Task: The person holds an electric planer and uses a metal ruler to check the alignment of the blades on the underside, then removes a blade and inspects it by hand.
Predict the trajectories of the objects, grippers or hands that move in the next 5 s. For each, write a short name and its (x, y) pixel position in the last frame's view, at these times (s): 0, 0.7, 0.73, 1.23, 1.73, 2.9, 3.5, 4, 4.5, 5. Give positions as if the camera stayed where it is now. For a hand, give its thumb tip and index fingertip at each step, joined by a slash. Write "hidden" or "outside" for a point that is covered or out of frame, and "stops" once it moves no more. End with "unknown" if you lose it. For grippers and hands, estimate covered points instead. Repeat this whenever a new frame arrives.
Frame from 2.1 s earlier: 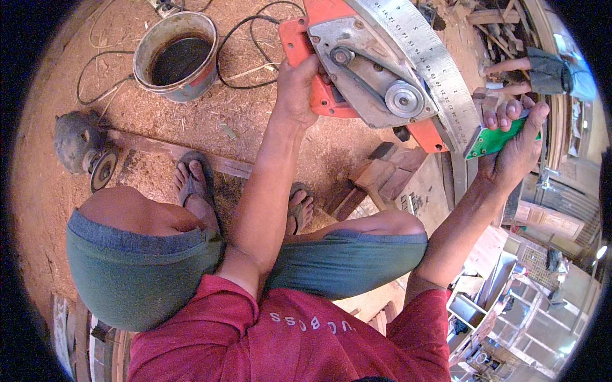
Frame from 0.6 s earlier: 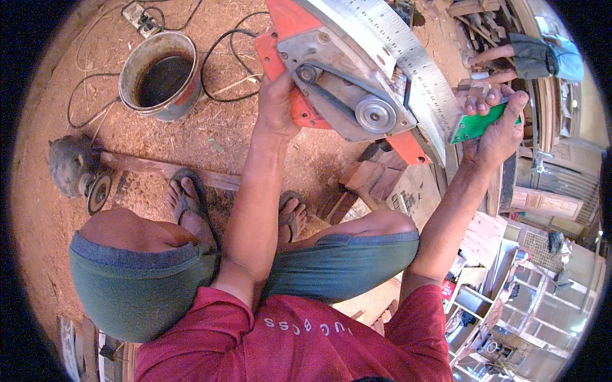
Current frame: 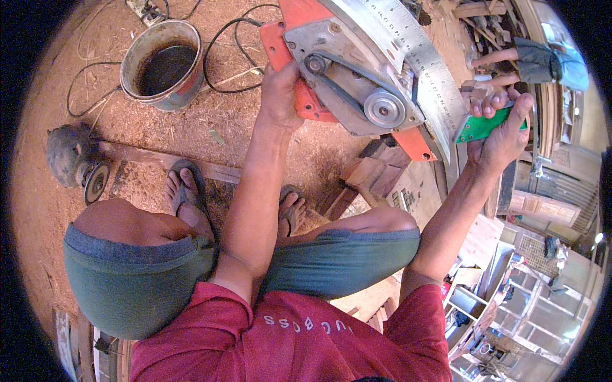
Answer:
orange and silver electric planer: (348, 78) (326, 72) (313, 73) (303, 88) (359, 140) (352, 117) (397, 133) stops
metal square ruler with green handle: (432, 81) (383, 67) (369, 65) (354, 107) stops
slotted metal planer blade: hidden hidden hidden (404, 204) (404, 204) (404, 204) (404, 204) (404, 204) (403, 202) (426, 229)
left hand: (299, 53)/(314, 37) (228, 65)/(258, 50) (220, 68)/(249, 52) (233, 72)/(252, 70) (259, 110)/(264, 106) (286, 65)/(271, 54) (368, 64)/(377, 48) (255, 103)/(278, 83) (292, 91)/(307, 81) (373, 189)/(402, 176)
right hand: (531, 100)/(506, 86) (413, 100)/(400, 106) (396, 102)/(382, 108) (367, 128)/(343, 111) (349, 154)/(315, 129) (302, 150)/(293, 142) (320, 200)/(310, 191) (376, 251)/(366, 243) (390, 191)/(403, 209) (406, 234)/(420, 215)

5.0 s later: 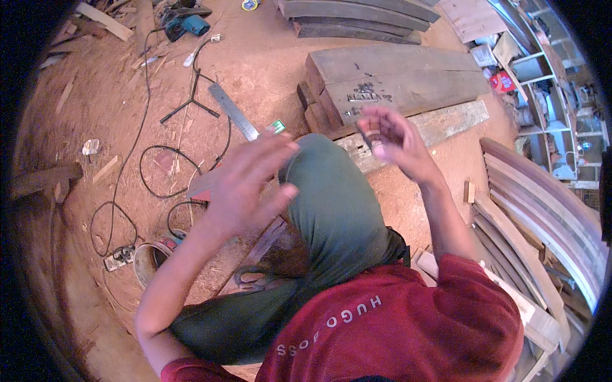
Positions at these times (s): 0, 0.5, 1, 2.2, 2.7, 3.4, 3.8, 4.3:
slotted metal planer blade: (368, 137) (354, 168) (355, 162) (348, 183) (354, 166) (366, 165) (351, 109) (200, 119)
left hand: (288, 182)/(288, 144) (314, 204)/(325, 159) (314, 205)/(325, 159) (312, 206)/(325, 161) (311, 206)/(325, 159) (315, 204)/(324, 160) (308, 173)/(299, 119) (215, 144)/(187, 112)
right hand: (370, 152)/(370, 110) (352, 195)/(360, 146) (353, 182)/(360, 139) (351, 207)/(356, 171) (354, 180)/(358, 155) (380, 155)/(369, 151) (389, 83)/(337, 94) (274, 64)/(227, 75)

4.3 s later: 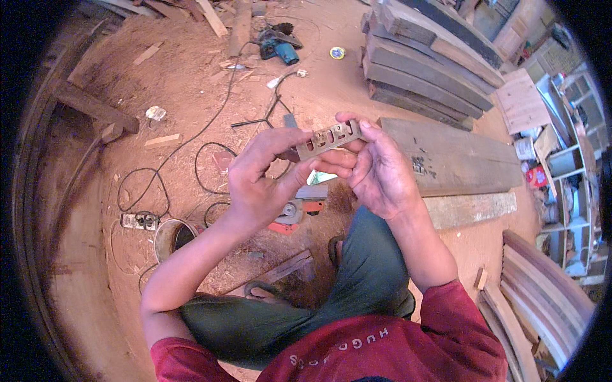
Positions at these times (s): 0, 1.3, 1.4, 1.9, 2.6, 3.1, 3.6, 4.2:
slotted metal planer blade: (328, 139) (288, 72) (289, 71) (297, 63) (348, 32) (342, 28) (328, 31) (335, 30)
left hand: (312, 162)/(303, 129) (268, 81)/(278, 62) (269, 80)/(278, 61) (275, 73)/(286, 57) (314, 42)/(328, 21) (315, 31)/(326, 14) (304, 32)/(314, 14) (300, 32)/(290, 16)
right hand: (371, 123)/(336, 117) (280, 107)/(295, 83) (282, 105)/(297, 84) (287, 95)/(301, 78) (337, 73)/(357, 51) (316, 75)/(348, 49) (303, 77)/(338, 49) (334, 71)/(344, 53)

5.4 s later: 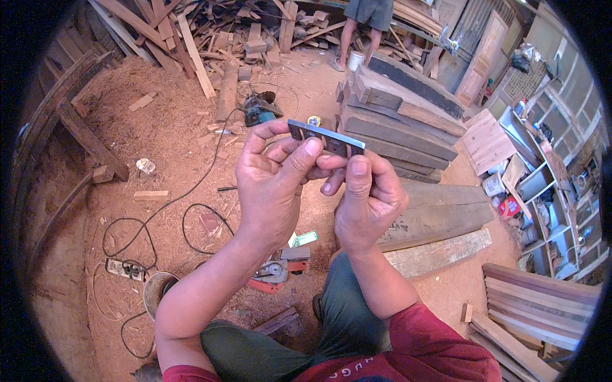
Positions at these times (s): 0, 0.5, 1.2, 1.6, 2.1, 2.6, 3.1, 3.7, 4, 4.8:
slotted metal planer blade: (326, 139) (326, 141) (322, 143) (318, 143) (317, 143) (315, 146) (311, 142) (328, 126) (321, 134) (330, 154)
left hand: (308, 142)/(290, 121) (311, 143)/(294, 128) (307, 144)/(297, 128) (306, 145)/(299, 129) (301, 148)/(299, 130) (304, 147)/(297, 131) (300, 142)/(298, 129) (312, 159)/(307, 134) (299, 156)/(295, 138) (313, 177)/(300, 147)
right hand: (357, 161)/(342, 152) (350, 162)/(339, 153) (330, 170)/(333, 154) (325, 171)/(331, 153) (318, 171)/(326, 154) (314, 175)/(323, 157) (309, 169)/(322, 151) (303, 169)/(323, 149) (329, 157)/(347, 132) (329, 148)/(311, 149)

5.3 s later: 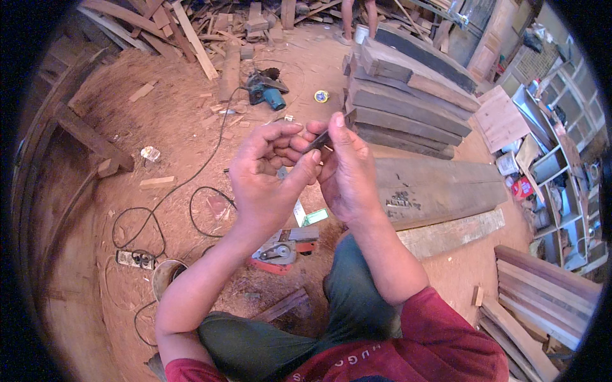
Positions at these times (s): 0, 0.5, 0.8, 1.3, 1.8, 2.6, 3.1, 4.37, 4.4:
slotted metal planer blade: (320, 139) (320, 129) (294, 161) (313, 181) (289, 238) stops
left hand: (312, 156)/(296, 126) (301, 144)/(284, 116) (284, 161)/(268, 134) (265, 254)/(260, 234) (288, 262)/(279, 246) (291, 257)/(280, 247) (291, 258)/(282, 247) stops
right hand: (342, 117)/(310, 128) (353, 115)/(332, 107) (301, 168)/(297, 140) (313, 186)/(310, 182) (300, 232)/(290, 231) (298, 233)/(287, 236) (296, 233)/(285, 236) (290, 231)/(293, 229) (290, 231)/(294, 230)

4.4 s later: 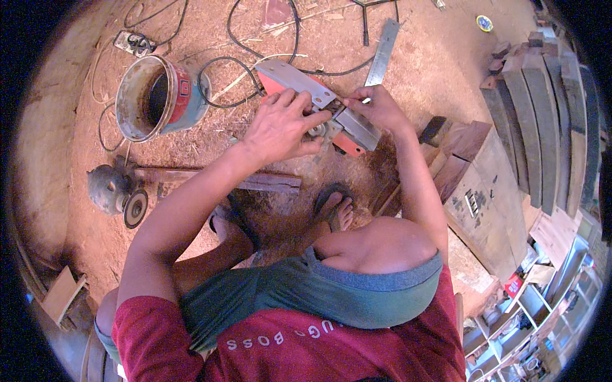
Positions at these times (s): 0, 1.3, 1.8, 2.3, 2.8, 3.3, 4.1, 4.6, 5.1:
right hand: (345, 103)/(350, 104) (341, 103)/(347, 100) (341, 105)/(346, 100) (342, 105)/(346, 101) (343, 105)/(345, 102) (347, 103)/(349, 99) (336, 114)/(337, 109) stops

